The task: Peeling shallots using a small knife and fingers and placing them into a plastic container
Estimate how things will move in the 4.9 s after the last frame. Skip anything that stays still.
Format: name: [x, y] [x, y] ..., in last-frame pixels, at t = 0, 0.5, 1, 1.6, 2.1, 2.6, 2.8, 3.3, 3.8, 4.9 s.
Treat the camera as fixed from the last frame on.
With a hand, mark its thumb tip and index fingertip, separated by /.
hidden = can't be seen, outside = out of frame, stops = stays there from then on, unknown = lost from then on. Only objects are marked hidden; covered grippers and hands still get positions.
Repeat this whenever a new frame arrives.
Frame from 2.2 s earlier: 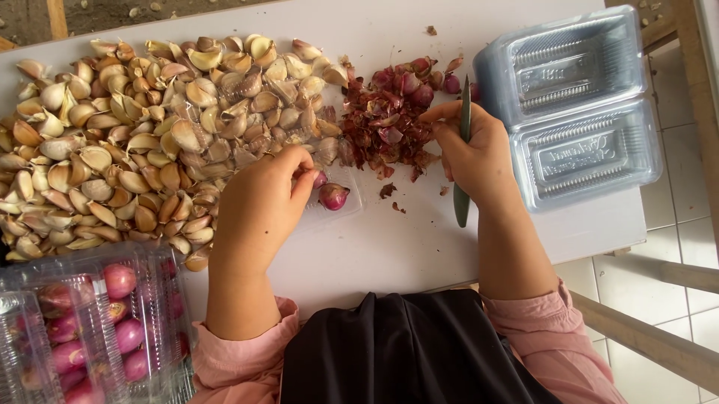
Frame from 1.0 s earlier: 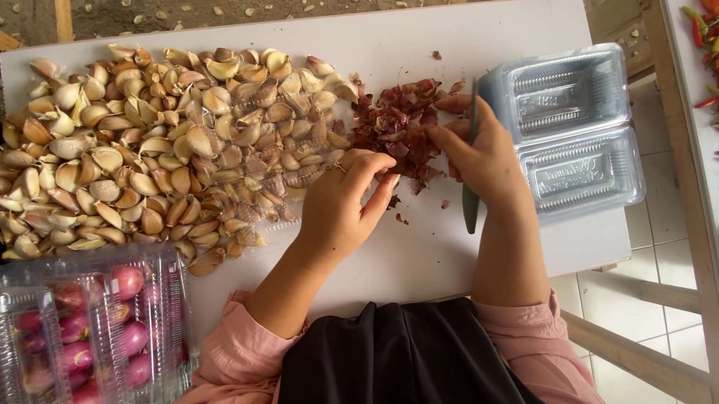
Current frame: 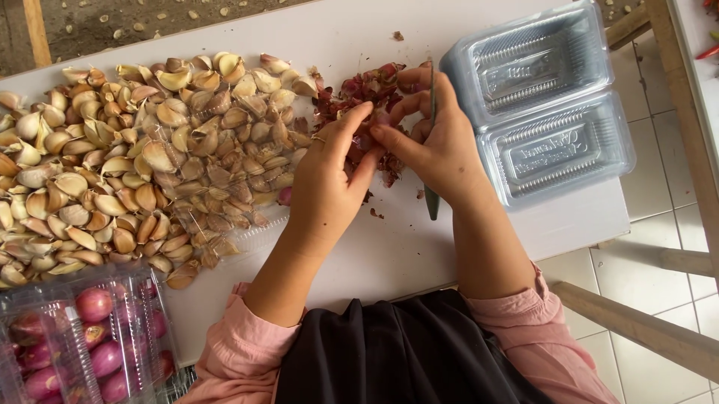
small green-handled knife: [433, 141] [427, 142] [391, 166] [399, 163] [396, 168] [414, 152] [417, 153] [396, 169] [402, 171] [405, 170]
purple shallot: [379, 120] [355, 131] [334, 116] [338, 123] [343, 133] [353, 131] [346, 122] [340, 127] stops
left hand: [375, 148]/[368, 107] [355, 147]/[345, 118] [339, 130]/[323, 104] [341, 135]/[324, 112] [361, 144]/[335, 109] [356, 139]/[346, 110] [345, 137]/[335, 101] [345, 138]/[320, 90] [345, 138]/[314, 97] [343, 136]/[328, 113]
right hand: [377, 126]/[399, 84] [390, 132]/[392, 82] [379, 157]/[354, 106] [382, 145]/[359, 113] [377, 149]/[353, 116] [394, 121]/[377, 86] [399, 118]/[385, 81] [373, 148]/[351, 115] [381, 144]/[359, 104] [383, 141]/[367, 87]

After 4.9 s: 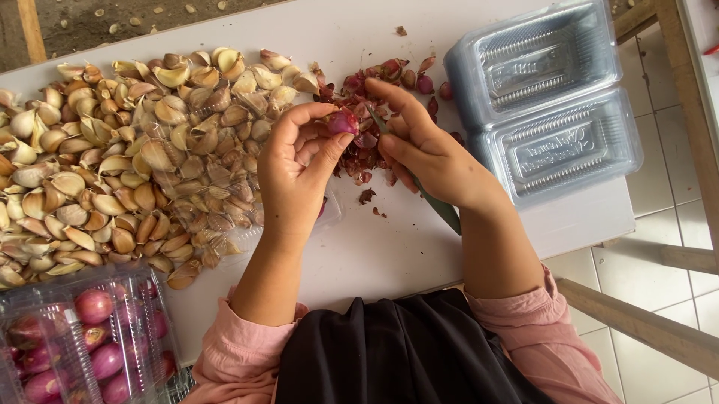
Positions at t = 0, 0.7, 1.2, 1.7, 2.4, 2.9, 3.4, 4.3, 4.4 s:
small green-handled knife: [410, 169] [406, 180] [408, 174] [403, 179] [415, 167] [425, 163] [403, 177] stops
left hand: [346, 135]/[331, 111] [345, 133]/[330, 110] [344, 131]/[327, 103] [342, 135]/[323, 105] [351, 140]/[315, 99] [329, 129]/[314, 94] [330, 130]/[315, 84] [331, 130]/[320, 86] [332, 130]/[321, 84]
right hand: [387, 139]/[371, 84] [379, 149]/[354, 115] [387, 145]/[361, 112] [381, 154]/[355, 121] [395, 135]/[376, 97] [412, 133]/[395, 93] [376, 160]/[351, 114] [379, 157]/[353, 124] [381, 152]/[357, 120]

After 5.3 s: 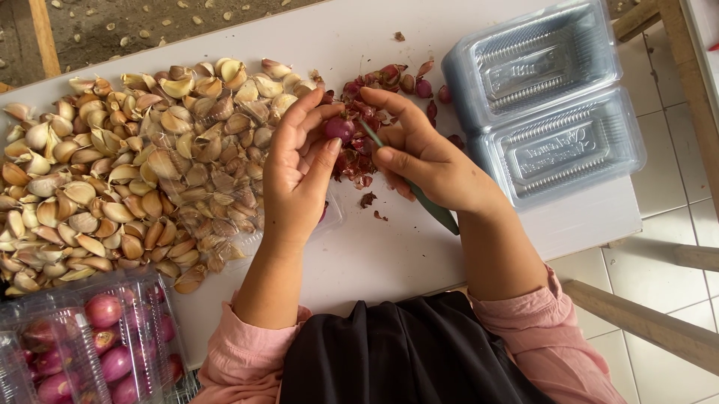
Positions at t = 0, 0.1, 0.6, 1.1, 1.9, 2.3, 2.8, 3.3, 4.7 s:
small green-handled knife: [406, 175] [401, 184] [409, 173] [411, 178] [409, 177] [400, 170] [411, 158] [408, 170] [472, 110]
purple shallot: [338, 129] [336, 128] [341, 134] [315, 136] [308, 157] [264, 201] [263, 208] [262, 216] [262, 216]
left hand: [336, 141]/[319, 94] [335, 142]/[315, 92] [345, 145]/[325, 100] [313, 149]/[303, 110] [312, 167]/[305, 125] [274, 208]/[268, 189] [280, 202]/[274, 185] [346, 146]/[346, 129] [346, 132]/[358, 130]
right hand: [383, 152]/[367, 94] [377, 163]/[358, 103] [385, 134]/[372, 95] [385, 139]/[379, 119] [386, 138]/[369, 93] [373, 148]/[354, 113] [373, 146]/[374, 87] [382, 165]/[375, 110] [445, 117]/[446, 117]

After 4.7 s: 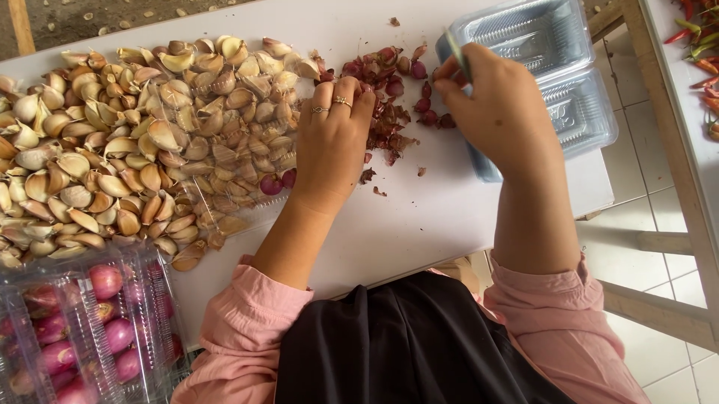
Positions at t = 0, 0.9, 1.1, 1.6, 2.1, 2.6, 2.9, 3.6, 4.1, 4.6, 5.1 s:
small green-handled knife: [472, 79] [444, 127] [429, 126] [422, 135] [397, 160] [400, 154] [406, 144] [402, 155] [401, 153] [412, 148] [402, 156]
small purple shallot: [428, 118] [383, 117] [372, 111] [356, 100] [342, 100] [339, 99] [348, 101] [342, 94] [341, 96] [348, 105] [346, 101]
left hand: [353, 101]/[366, 99] [362, 127]/[376, 86] [364, 125]/[376, 91] [358, 111]/[346, 89] [349, 110]/[341, 80] [347, 106]/[334, 85] [359, 104]/[348, 88] [350, 107]/[339, 78] [350, 108]/[336, 84] [350, 116]/[347, 89] [352, 110]/[345, 84]
right hand: [447, 86]/[448, 86] [393, 119]/[406, 88] [383, 115]/[393, 78] [408, 98]/[386, 64] [377, 132]/[354, 90] [382, 125]/[359, 94] [392, 112]/[375, 77] [382, 130]/[362, 80] [380, 125]/[360, 96] [395, 112]/[374, 86] [380, 127]/[359, 90]

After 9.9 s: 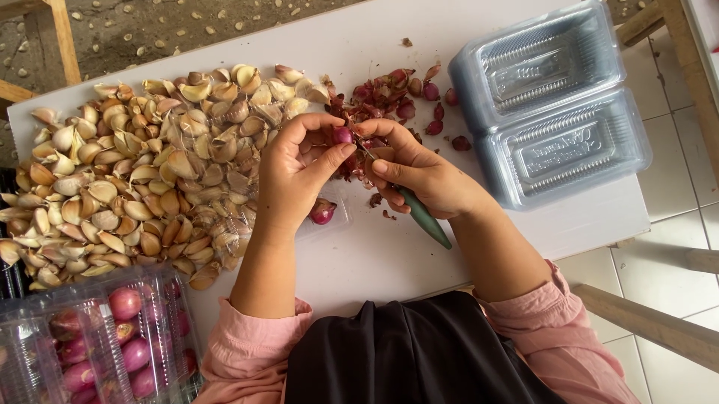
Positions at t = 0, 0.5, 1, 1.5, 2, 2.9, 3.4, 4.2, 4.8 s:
small green-handled knife: [400, 191] [400, 188] [405, 187] [407, 185] [400, 197] [401, 191] [414, 176] [400, 187] [408, 182]
left hand: [352, 145]/[342, 123] [351, 146]/[341, 121] [340, 145]/[334, 117] [339, 142]/[332, 113] [349, 142]/[337, 121] [349, 144]/[337, 118] [343, 140]/[336, 117] [338, 140]/[335, 110] [335, 142]/[327, 105]
right hand: [379, 163]/[357, 128] [379, 158]/[359, 130] [384, 156]/[364, 124] [386, 143]/[365, 110] [376, 168]/[356, 125] [380, 160]/[357, 128] [401, 140]/[384, 103] [379, 158]/[363, 124] [389, 147]/[375, 113]

